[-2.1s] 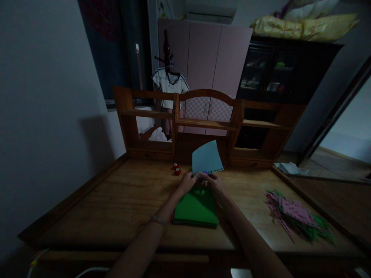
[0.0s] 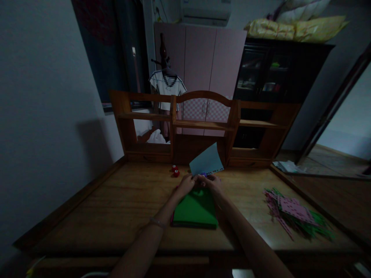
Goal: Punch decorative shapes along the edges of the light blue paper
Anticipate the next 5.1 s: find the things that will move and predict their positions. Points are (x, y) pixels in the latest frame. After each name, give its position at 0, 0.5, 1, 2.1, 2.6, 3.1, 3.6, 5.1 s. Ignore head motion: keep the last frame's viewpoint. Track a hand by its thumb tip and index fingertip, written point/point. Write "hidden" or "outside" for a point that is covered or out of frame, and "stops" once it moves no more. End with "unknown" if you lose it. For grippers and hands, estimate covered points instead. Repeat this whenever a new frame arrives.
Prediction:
light blue paper sheet: (207, 161) (208, 161) (212, 164) (199, 154) stops
right hand: (202, 177)/(203, 180) (202, 177)/(202, 178) (203, 176)/(204, 180) (211, 170)/(207, 172) (212, 169)/(206, 174) stops

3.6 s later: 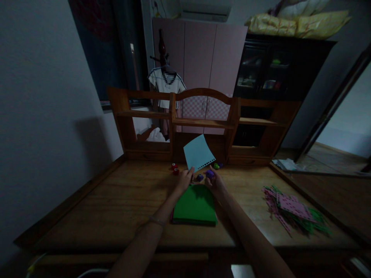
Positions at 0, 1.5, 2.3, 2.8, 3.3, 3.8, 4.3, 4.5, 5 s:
light blue paper sheet: (198, 153) (200, 153) (200, 155) (202, 155) (200, 154) (202, 154) (206, 156) stops
right hand: (211, 166)/(205, 174) (210, 167)/(207, 174) (211, 168)/(207, 174) (211, 167)/(207, 173) (211, 168)/(206, 171) (206, 172)/(205, 174) (204, 174)/(205, 176) (204, 172)/(206, 175) (208, 170)/(208, 173)

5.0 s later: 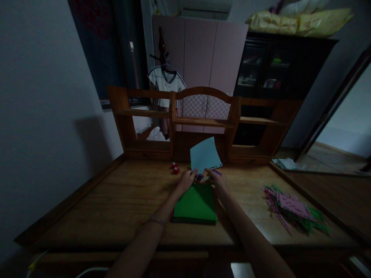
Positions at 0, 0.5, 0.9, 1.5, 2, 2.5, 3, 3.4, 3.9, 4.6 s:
right hand: (208, 169)/(208, 172) (211, 168)/(211, 170) (214, 168)/(213, 169) (211, 168)/(211, 171) (213, 168)/(213, 169) stops

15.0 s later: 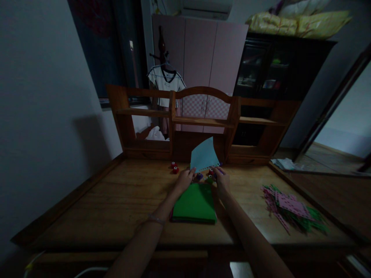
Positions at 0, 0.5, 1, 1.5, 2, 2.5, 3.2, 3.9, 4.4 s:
light blue paper sheet: (204, 155) (204, 155) (204, 155) (205, 155) (205, 155) (205, 156) (189, 148) (178, 148) (187, 151)
purple craft punch: (221, 172) (221, 171) (217, 174) (221, 173) (222, 172) (223, 172) (214, 171) (210, 172) (207, 167)
left hand: (195, 169)/(194, 178) (195, 169)/(194, 178) (195, 169)/(194, 178) (195, 169)/(195, 178) (197, 170)/(196, 177) (199, 172)/(197, 179) (189, 163)/(190, 172) (190, 164)/(192, 170) (195, 167)/(196, 173)
right hand: (214, 167)/(212, 169) (213, 168)/(212, 168) (214, 168)/(213, 171) (213, 168)/(212, 170) (215, 167)/(214, 169) (217, 166)/(215, 170) (219, 168)/(212, 165) (211, 171)/(207, 167) (204, 170)/(204, 164)

